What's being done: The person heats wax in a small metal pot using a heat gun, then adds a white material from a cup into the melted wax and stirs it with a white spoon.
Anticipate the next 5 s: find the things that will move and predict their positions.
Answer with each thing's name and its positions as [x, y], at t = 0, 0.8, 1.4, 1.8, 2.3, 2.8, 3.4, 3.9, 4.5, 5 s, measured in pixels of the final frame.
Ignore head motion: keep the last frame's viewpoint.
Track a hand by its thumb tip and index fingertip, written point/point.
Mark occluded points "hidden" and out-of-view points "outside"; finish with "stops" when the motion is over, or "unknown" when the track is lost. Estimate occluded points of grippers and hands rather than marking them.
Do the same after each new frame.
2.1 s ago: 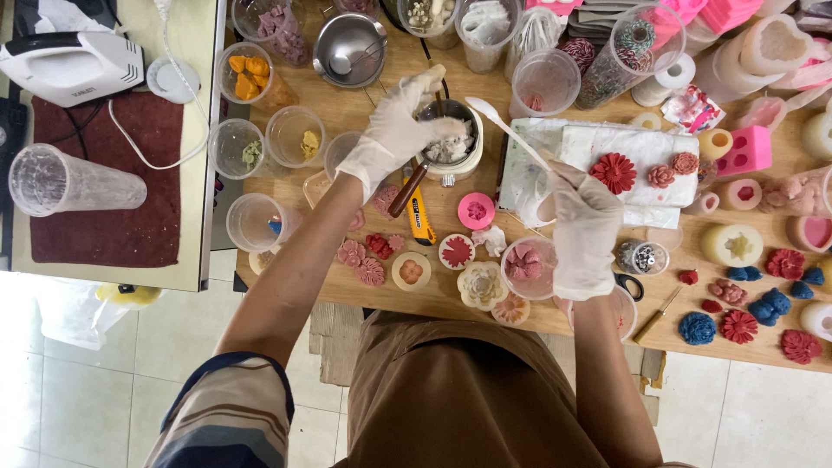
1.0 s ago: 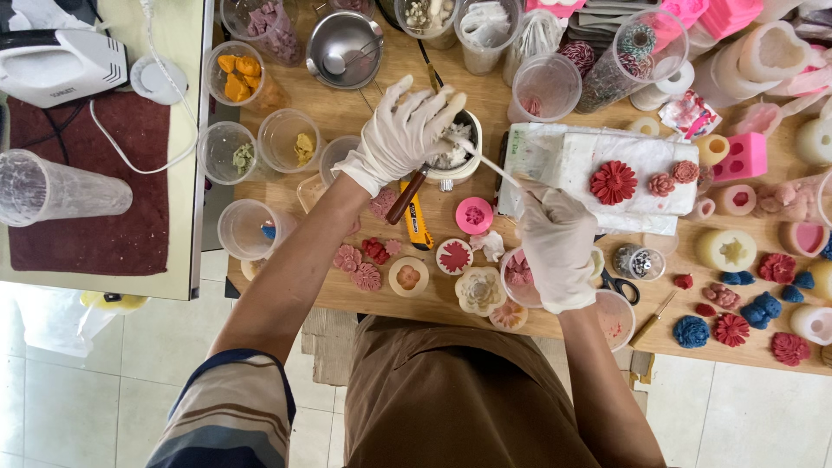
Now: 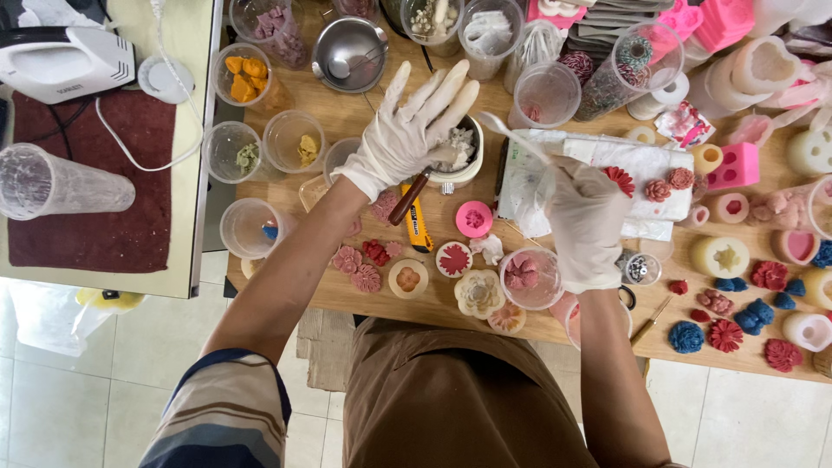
white plastic spoon: [519, 139] [478, 152] [454, 142] [52, 159] outside outside stops
metal stirring spoon with yellow handle: hidden hidden hidden [395, 92] [395, 92] [395, 92] [435, 90] [429, 82] [449, 113] [448, 132]
left hand: [453, 158]/[469, 89] [380, 107]/[437, 122] [268, 156]/[333, 141] [28, 303]/[100, 252] outside/[48, 239] [39, 174]/[107, 136] [432, 112]/[448, 121] [420, 148]/[402, 123] [416, 187]/[417, 166] [417, 187]/[420, 166]
right hand: [553, 167]/[547, 167] [509, 186]/[512, 218] [490, 183]/[484, 161] [134, 156]/[128, 145] outside [164, 213]/[177, 214] [408, 245]/[412, 238] [451, 82]/[460, 45] [471, 111]/[464, 105] [466, 137]/[468, 130]

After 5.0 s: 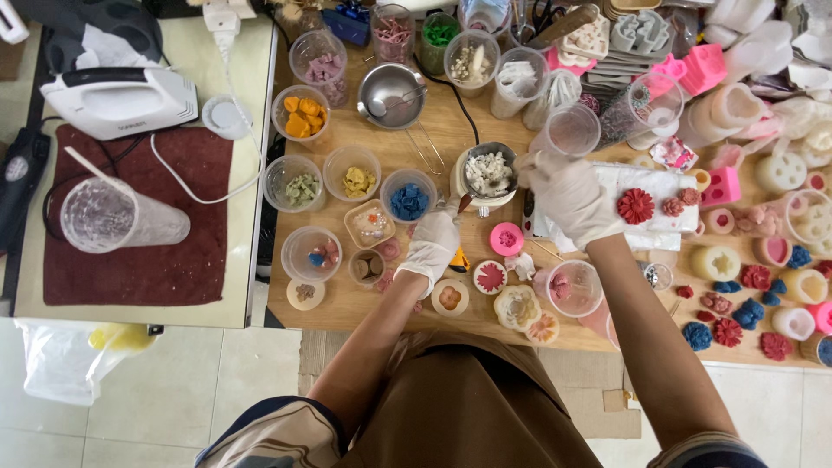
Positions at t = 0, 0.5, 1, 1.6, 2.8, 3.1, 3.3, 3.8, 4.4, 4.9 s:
left hand: [456, 217]/[457, 198] [457, 215]/[457, 201] [452, 216]/[455, 194] [452, 215]/[455, 211] [454, 220]/[453, 203] [454, 213]/[452, 210] stops
right hand: [523, 174]/[524, 168] [518, 174]/[519, 170] [514, 175]/[514, 171] [506, 168]/[502, 163] [501, 172]/[503, 168] [512, 169]/[513, 164] [528, 163]/[525, 162] [519, 172]/[518, 163] [517, 172]/[516, 172] [514, 163]/[519, 158]

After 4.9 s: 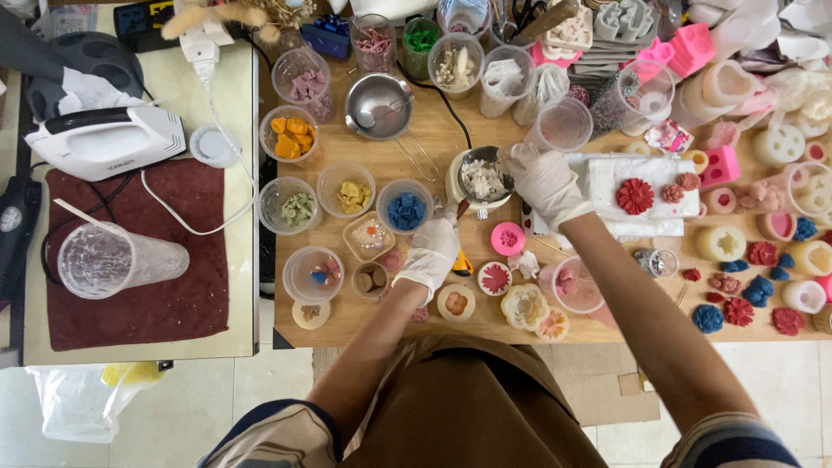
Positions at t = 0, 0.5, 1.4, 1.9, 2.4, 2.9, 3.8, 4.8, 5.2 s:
metal stirring spoon with yellow handle: [504, 166] [503, 163] [492, 161] [490, 165] [481, 162] [495, 160] [508, 165] [522, 171] [529, 174]
left hand: [453, 221]/[450, 217] [453, 217]/[451, 222] [451, 208]/[450, 232] [445, 209]/[449, 233] [447, 213]/[447, 227] [446, 216]/[444, 226] [451, 223]/[448, 221] [180, 353]/[176, 337] outside
right hand: [504, 160]/[509, 154] [514, 162]/[515, 153] [500, 166]/[499, 161] [504, 163]/[506, 161] [488, 166]/[493, 161] [500, 158]/[499, 152] [517, 153]/[512, 151] [381, 207]/[383, 217] [197, 313]/[185, 239]

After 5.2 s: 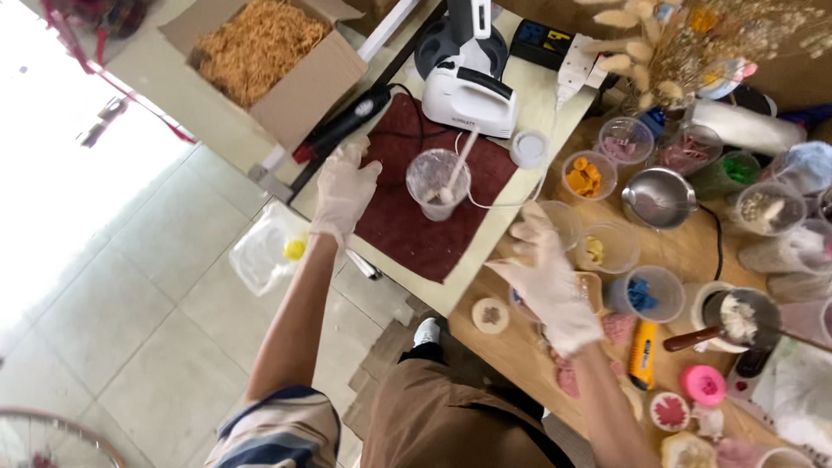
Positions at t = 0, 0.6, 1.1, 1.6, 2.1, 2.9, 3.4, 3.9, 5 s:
white plastic spoon: [462, 161] [462, 161] [575, 182] [679, 201] [655, 204] [726, 203] stops
tall clear plastic cup with white residue: [438, 183] [472, 189] [665, 222] [641, 213] [625, 217] [670, 218] stops
black heat gun with red nozzle: [343, 124] [343, 124] [343, 124] [343, 124] [345, 120] [499, 180] [633, 293] [638, 249] [680, 271]
left hand: [375, 164]/[363, 138] [411, 128]/[398, 82] [654, 224]/[674, 156] [508, 156]/[513, 136] [375, 134]/[355, 85] [523, 184]/[525, 154] [673, 249]/[682, 259] [695, 238]/[709, 234] [782, 250]/[793, 261]
right hand: [497, 271]/[523, 216] [445, 199]/[504, 162] [607, 232]/[707, 178] [700, 202]/[669, 193] [698, 195]/[651, 198] [561, 282]/[609, 232] [626, 370]/[723, 333] outside outside

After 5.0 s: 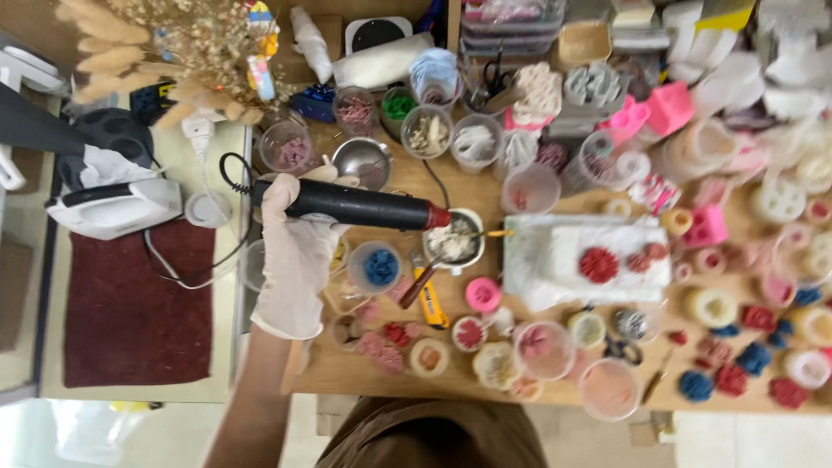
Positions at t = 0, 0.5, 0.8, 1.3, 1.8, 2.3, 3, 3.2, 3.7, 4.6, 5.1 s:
black heat gun with red nozzle: [351, 205] [379, 224] [367, 207] [354, 196] [371, 192] [376, 183] [371, 187] [379, 184] [387, 188] stops
metal stirring spoon with yellow handle: [489, 234] [489, 234] [489, 234] [489, 234] [485, 194] [454, 183] [452, 176] [446, 178] [456, 177] [451, 190] [457, 180]
left hand: [283, 179]/[322, 172] [326, 193]/[341, 183] [341, 162]/[334, 154] [332, 144]/[327, 133] [360, 149]/[356, 140] [363, 152]/[356, 141] [356, 155]/[347, 145] [363, 154]/[355, 145] [366, 156]/[359, 147] [366, 155]/[361, 147] [368, 159]/[365, 151]
right hand: [564, 411]/[561, 411] [605, 397]/[598, 394] [619, 401]/[604, 386] [593, 347]/[580, 339] [500, 199]/[518, 180] [458, 173]/[450, 169] [464, 158]/[459, 156] [453, 172]/[448, 176] [465, 173]/[458, 171] [463, 185]/[453, 185] [470, 176]/[466, 175]

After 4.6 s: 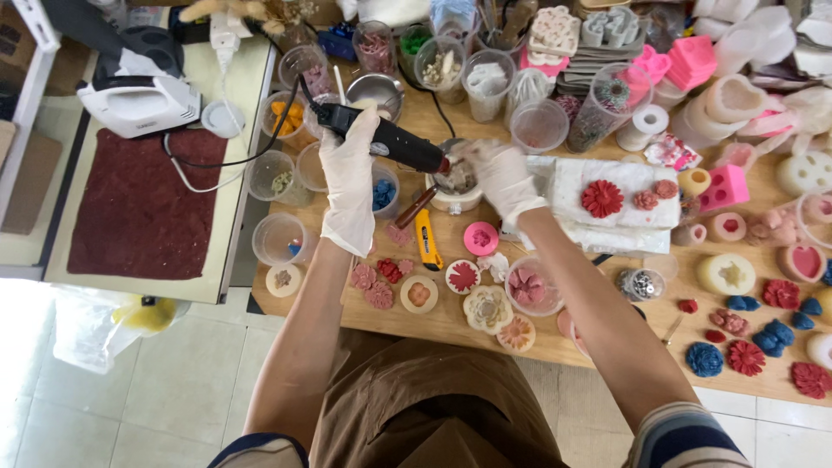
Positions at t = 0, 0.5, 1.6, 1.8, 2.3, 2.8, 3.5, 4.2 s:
right hand: [471, 157]/[462, 157] [482, 150]/[477, 149] [483, 150]/[472, 146] [470, 153]/[466, 150] [471, 153]/[464, 149] [457, 143]/[452, 148] [461, 150]/[453, 152] [471, 146]/[462, 147]

